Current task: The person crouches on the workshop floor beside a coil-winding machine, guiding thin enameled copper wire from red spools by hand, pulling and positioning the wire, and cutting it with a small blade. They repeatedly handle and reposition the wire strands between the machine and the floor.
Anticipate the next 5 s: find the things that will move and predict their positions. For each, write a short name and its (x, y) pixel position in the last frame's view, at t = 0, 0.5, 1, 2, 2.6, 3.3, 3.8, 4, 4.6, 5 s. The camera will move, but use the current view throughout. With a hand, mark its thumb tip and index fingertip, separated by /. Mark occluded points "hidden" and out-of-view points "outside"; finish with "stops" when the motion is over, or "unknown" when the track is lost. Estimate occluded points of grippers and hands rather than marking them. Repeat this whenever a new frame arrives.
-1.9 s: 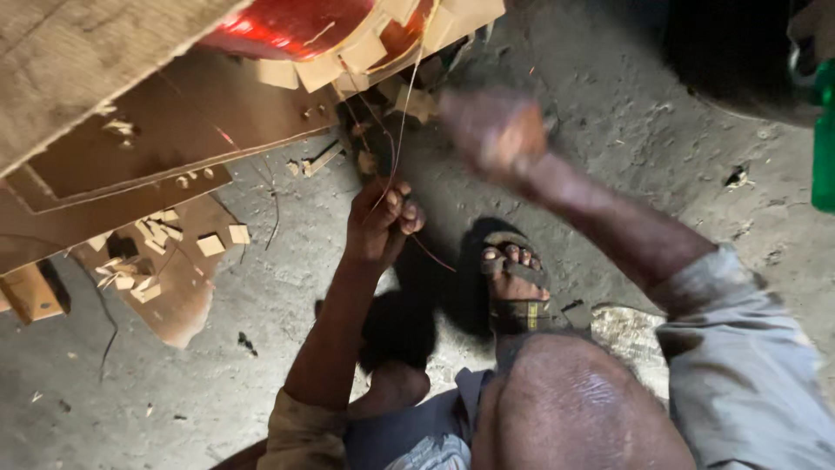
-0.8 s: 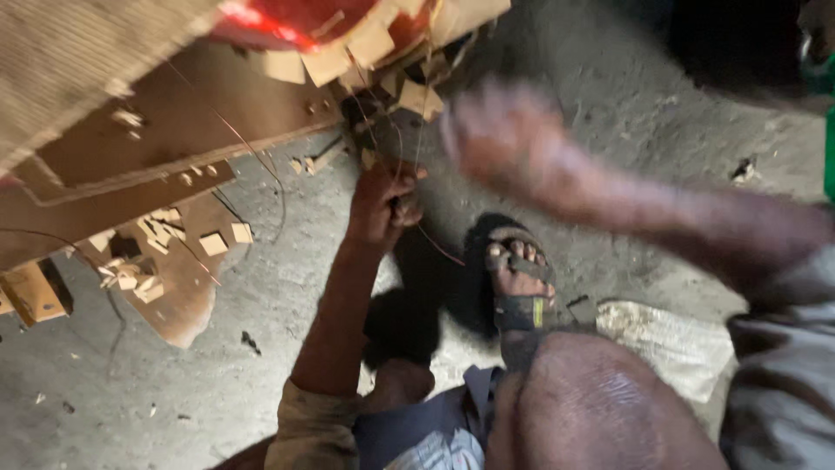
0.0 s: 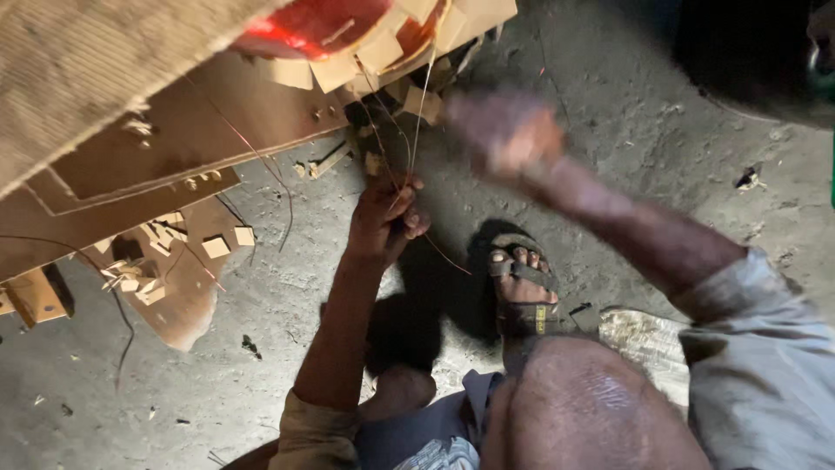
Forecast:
small metal blade: hidden (556, 129) (458, 148) hidden hidden (453, 160) (446, 168) (457, 69) (457, 58) (457, 50)
thin copper wire lead: (417, 128) (415, 133) (395, 119) (419, 134) (417, 131) (384, 124) (419, 131) (419, 125) (416, 130) (412, 127)
left hand: (403, 192)/(414, 189) (402, 197)/(411, 195) (374, 173)/(369, 163) (408, 192)/(417, 190) (405, 195)/(412, 194) (369, 171)/(364, 159) (409, 190)/(416, 186) (408, 189)/(414, 185) (401, 189)/(410, 188) (401, 195)/(409, 193)
right hand: (479, 124)/(454, 95) (462, 160)/(442, 136) (491, 156)/(474, 136) (499, 140)/(459, 110) (475, 136)/(452, 109) (485, 171)/(464, 150) (483, 151)/(450, 132) (476, 111)/(452, 78) (466, 173)/(449, 145) (460, 144)/(444, 107)

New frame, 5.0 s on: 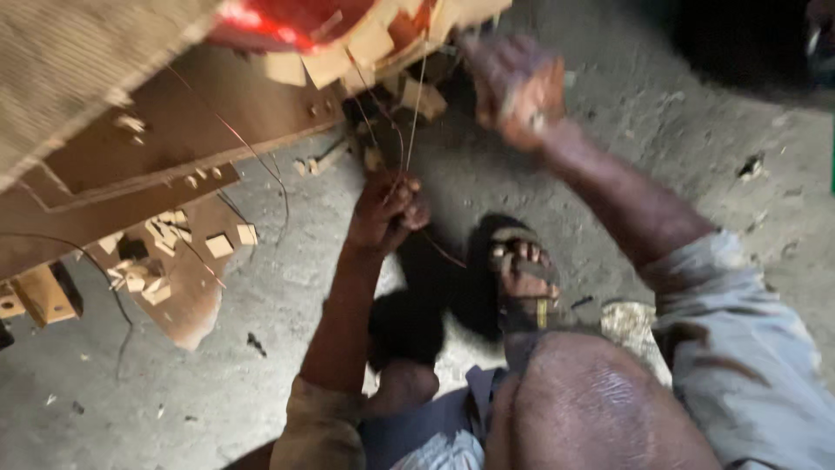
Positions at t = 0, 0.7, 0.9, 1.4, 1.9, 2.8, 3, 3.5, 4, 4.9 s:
small metal blade: (459, 47) (456, 155) (475, 88) hidden hidden (460, 138) (465, 88) hidden hidden (449, 124)
thin copper wire lead: (414, 124) (391, 124) (435, 108) (425, 133) (423, 124) (387, 117) (434, 105) (423, 123) stops
left hand: (402, 192)/(410, 189) (375, 171)/(372, 162) (420, 154)/(423, 153) (411, 183)/(424, 180) (411, 185)/(419, 185) (373, 163)/(368, 159) (416, 153)/(420, 144) (411, 183)/(419, 180) (413, 189)/(419, 186) (418, 184)/(425, 184)
right hand: (462, 141)/(446, 104) (489, 167)/(468, 149) (503, 119)/(486, 88) (495, 134)/(474, 78) (467, 156)/(436, 128) (490, 151)/(473, 133) (488, 107)/(471, 85) (482, 114)/(467, 84) (475, 138)/(439, 110) (481, 132)/(463, 109)

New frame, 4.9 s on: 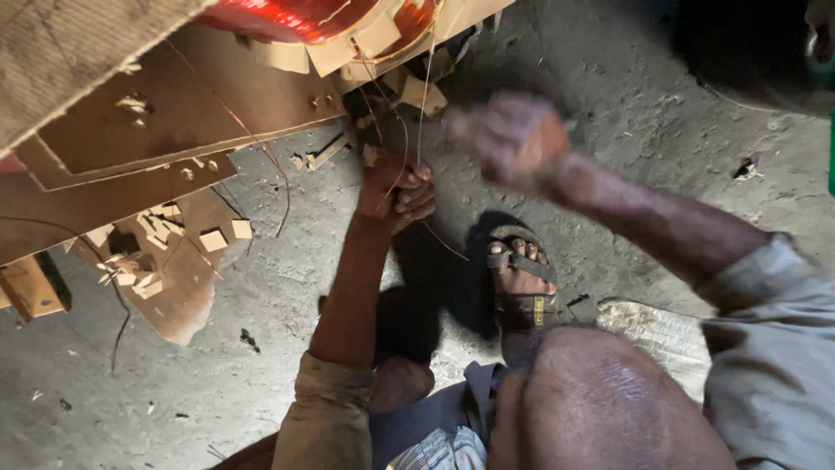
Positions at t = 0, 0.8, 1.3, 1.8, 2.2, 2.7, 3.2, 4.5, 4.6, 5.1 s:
small metal blade: (446, 120) (429, 180) (439, 162) (491, 93) (476, 73) (459, 48) (544, 160) (494, 164) (527, 126) (577, 35)
thin copper wire lead: (421, 117) (419, 120) (382, 111) (403, 117) (425, 101) (416, 111) (423, 108) hidden hidden (414, 94)
left hand: (413, 180)/(420, 180) (407, 191)/(410, 187) (372, 164)/(370, 161) (412, 178)/(377, 151) (412, 155)/(413, 146) (400, 182)/(411, 177) (405, 182)/(417, 178) (360, 133)/(399, 140) (414, 102)/(441, 98) (472, 89)/(490, 78)
right hand: (478, 129)/(461, 106) (461, 161)/(431, 135) (470, 176)/(449, 159) (515, 106)/(500, 87) (505, 90)/(489, 64) (481, 109)/(462, 65) (505, 148)/(455, 120) (474, 77)/(475, 87) (495, 95)/(497, 107) (598, 61)/(573, 7)

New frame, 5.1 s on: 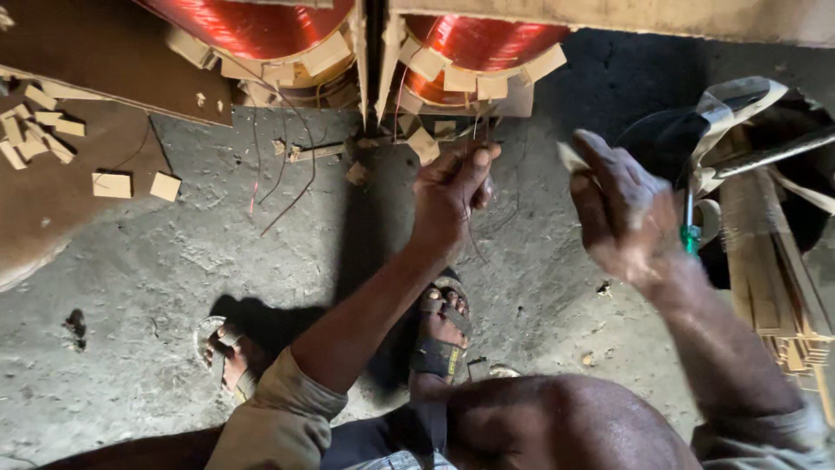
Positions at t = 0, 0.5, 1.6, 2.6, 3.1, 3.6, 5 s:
small metal blade: (574, 159) (599, 132) (628, 180) (690, 123) (506, 107) hidden (655, 158)
thin copper wire lead: (467, 209) (461, 178) (456, 172) (454, 172) (447, 160) (442, 157) (441, 150)
left hand: (485, 162)/(497, 161) (490, 203)/(502, 198) (480, 204)/(490, 201) (479, 207)/(488, 207) (468, 208)/(477, 207) (467, 210)/(478, 210) (452, 193)/(466, 186)
right hand: (582, 180)/(576, 142) (567, 141)/(546, 122) (567, 153)/(573, 156) (541, 158)/(535, 121) (520, 166)/(511, 151) (509, 156)/(501, 132) (546, 163)/(522, 124)

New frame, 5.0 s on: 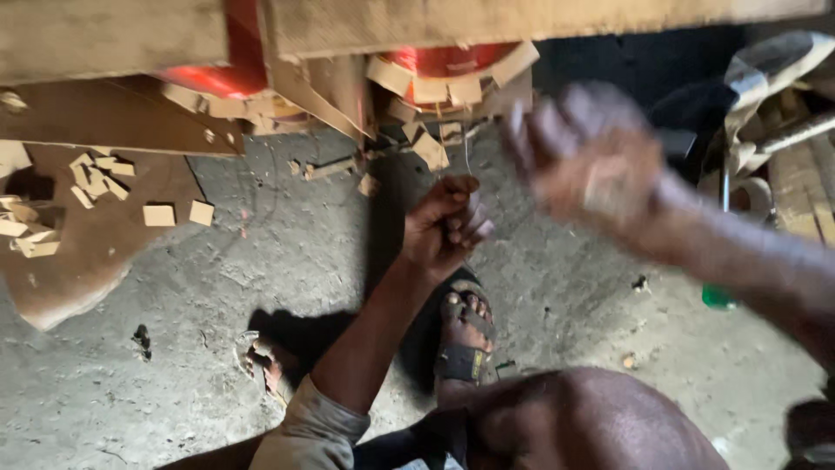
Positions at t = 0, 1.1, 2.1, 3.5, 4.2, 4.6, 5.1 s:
small metal blade: (665, 141) (634, 116) (627, 129) (635, 160) (495, 125) (634, 105) (638, 169)
thin copper wire lead: (441, 157) (443, 162) (469, 148) (442, 156) (460, 148) (449, 157) (436, 160)
left hand: (457, 198)/(470, 190) (468, 213)/(481, 212) (453, 186)/(465, 171) (452, 202)/(468, 193) (459, 209)/(476, 205) (456, 221)/(474, 219) (460, 226)/(474, 222)
right hand: (547, 158)/(515, 122) (524, 147)/(508, 140) (525, 140)/(509, 125) (524, 141)/(511, 116) (510, 151)/(498, 137) (522, 166)/(499, 118) (524, 165)/(493, 138)

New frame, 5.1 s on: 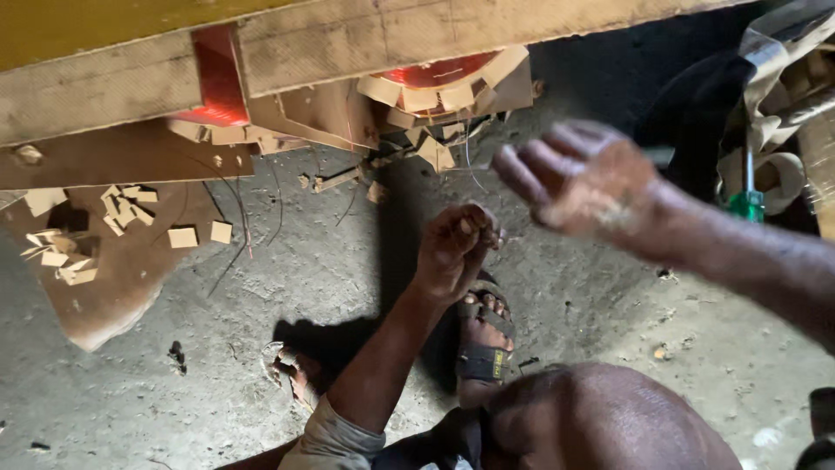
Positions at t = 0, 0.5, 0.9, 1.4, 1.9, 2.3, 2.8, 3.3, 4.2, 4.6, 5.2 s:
small metal blade: (648, 157) (580, 175) (608, 139) (645, 90) (629, 169) (657, 166) (647, 108) (638, 145) (628, 141) (679, 168) (646, 89)
thin copper wire lead: (440, 163) (431, 152) (447, 151) (448, 153) (434, 162) (433, 154) (458, 148) (449, 151) (449, 151) (440, 153) (449, 145)
left hand: (468, 228)/(483, 222) (435, 204)/(434, 182) (455, 201)/(465, 197) (455, 209)/(465, 204) (459, 219)/(473, 208) (462, 218)/(463, 212) (465, 190)/(483, 177) (450, 207)/(462, 198) (467, 217)/(475, 212) (442, 206)/(439, 199) (447, 197)/(455, 193)
right hand: (529, 161)/(495, 137) (549, 190)/(529, 168) (522, 164)/(491, 127) (527, 159)/(507, 126) (531, 188)/(495, 149) (536, 199)/(502, 169) (532, 150)/(517, 116) (536, 157)/(498, 129) (517, 169)/(509, 144) (562, 216)/(526, 180) (521, 153)/(482, 116)

